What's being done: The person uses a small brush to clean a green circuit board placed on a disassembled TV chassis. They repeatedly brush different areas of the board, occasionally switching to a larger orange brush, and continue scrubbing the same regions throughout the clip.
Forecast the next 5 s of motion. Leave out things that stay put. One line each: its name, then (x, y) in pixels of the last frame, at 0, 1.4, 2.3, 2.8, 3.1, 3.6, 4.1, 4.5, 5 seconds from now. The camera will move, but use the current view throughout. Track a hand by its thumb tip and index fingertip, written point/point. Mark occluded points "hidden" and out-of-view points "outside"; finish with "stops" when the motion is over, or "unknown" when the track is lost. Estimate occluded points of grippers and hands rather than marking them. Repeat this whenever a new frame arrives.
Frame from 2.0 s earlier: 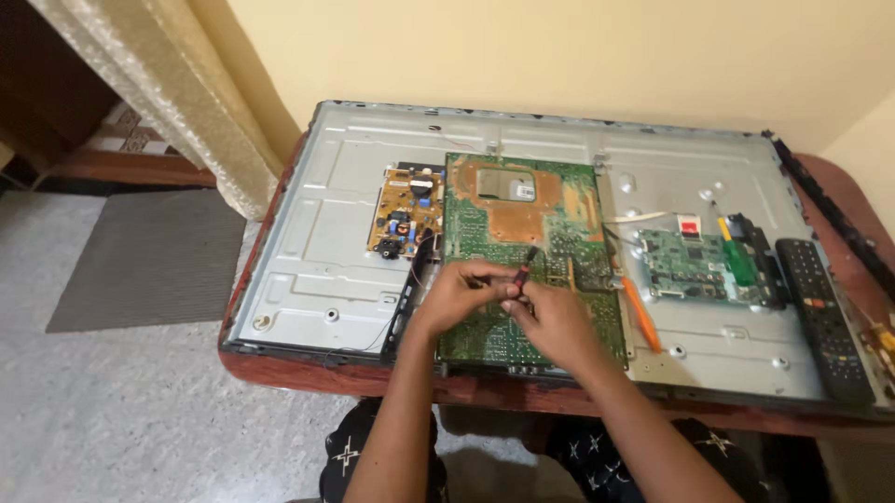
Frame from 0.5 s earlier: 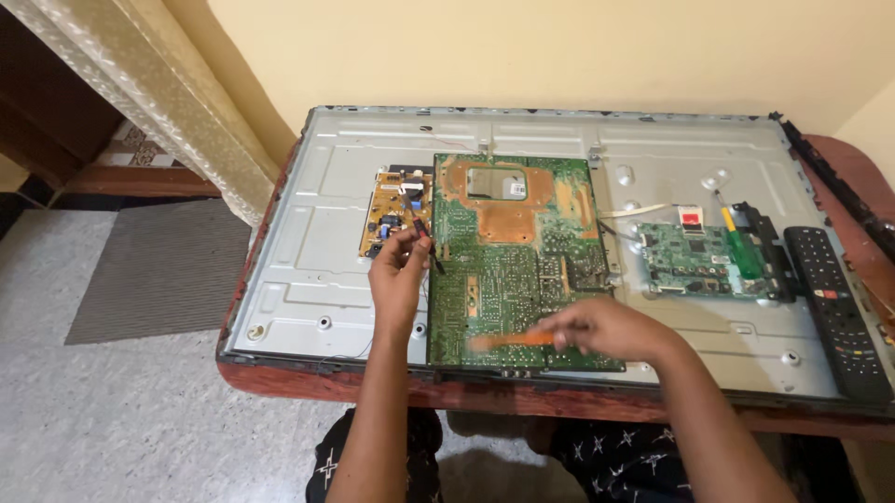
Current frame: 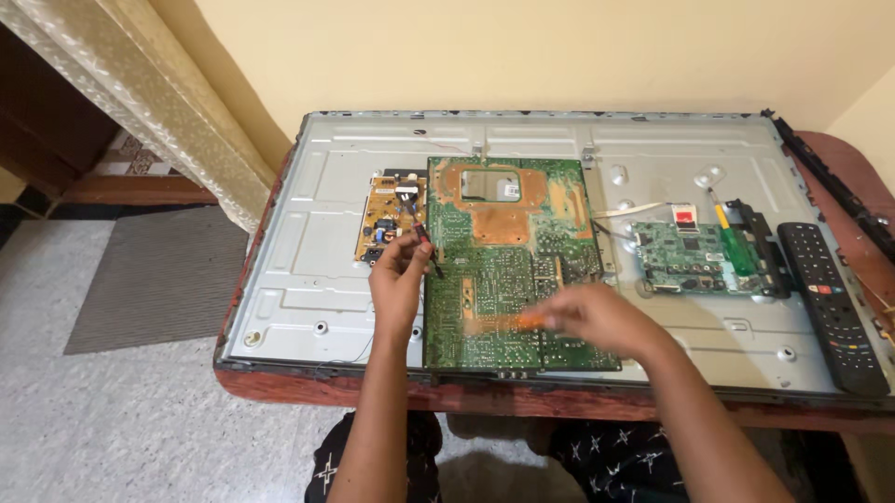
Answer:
small dark red brush: (422, 236) (427, 239) (428, 236) (430, 237) (435, 238) (487, 266) (490, 271) (487, 274) (478, 282)
orange toothbrush: (517, 321) (514, 277) (517, 277) (617, 252) (645, 288) (632, 297) stops
left hand: (426, 246)/(424, 237) (430, 247)/(428, 239) (431, 249)/(428, 238) (434, 247)/(432, 238) (438, 250)/(436, 240) (480, 282)/(482, 269) (470, 288)/(466, 261) (450, 295)/(430, 255) (449, 296)/(431, 256)
right hand: (543, 322)/(524, 314) (543, 289)/(526, 279) (538, 287)/(523, 277) (639, 279)/(640, 259) (638, 305)/(650, 275) (491, 295)/(491, 269) (480, 294)/(481, 281) (477, 293)/(487, 286) (472, 297)/(478, 286)

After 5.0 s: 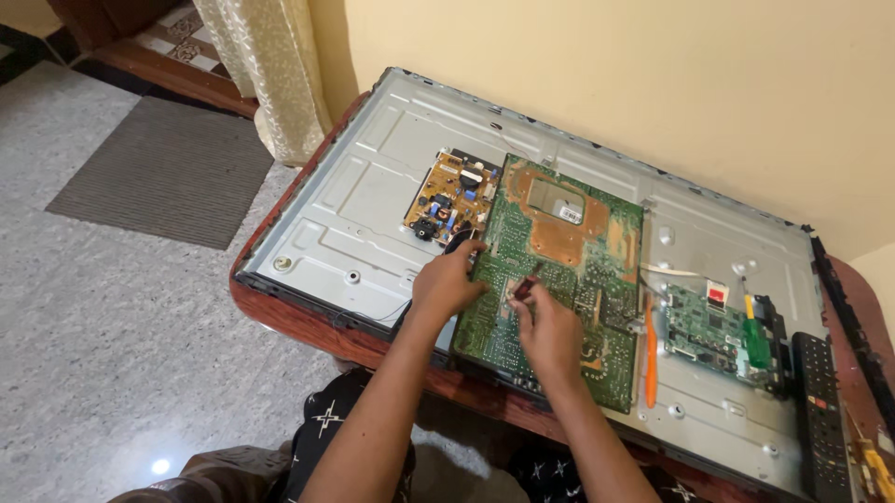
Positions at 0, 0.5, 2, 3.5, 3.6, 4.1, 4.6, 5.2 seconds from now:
small dark red brush: (524, 288) (523, 291) (502, 300) (535, 267) (535, 263) (533, 261) (530, 264) (518, 265)
right hand: (513, 300)/(522, 292) (515, 302)/(523, 292) (517, 318)/(505, 296) (524, 279)/(531, 268) (522, 277)/(530, 267) (525, 274)/(533, 265) (526, 279)/(534, 270) (520, 280)/(525, 272)

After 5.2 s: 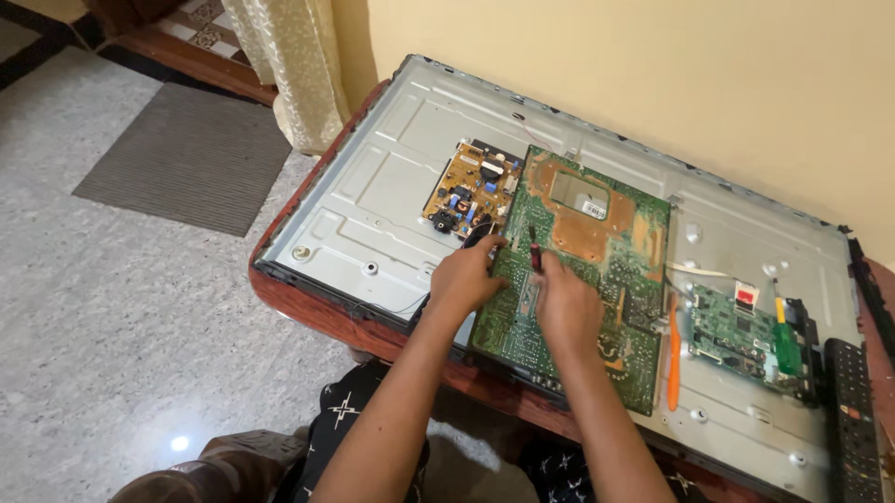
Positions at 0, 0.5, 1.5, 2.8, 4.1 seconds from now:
small dark red brush: (537, 258) (546, 252) (553, 267) (535, 274) (545, 275)

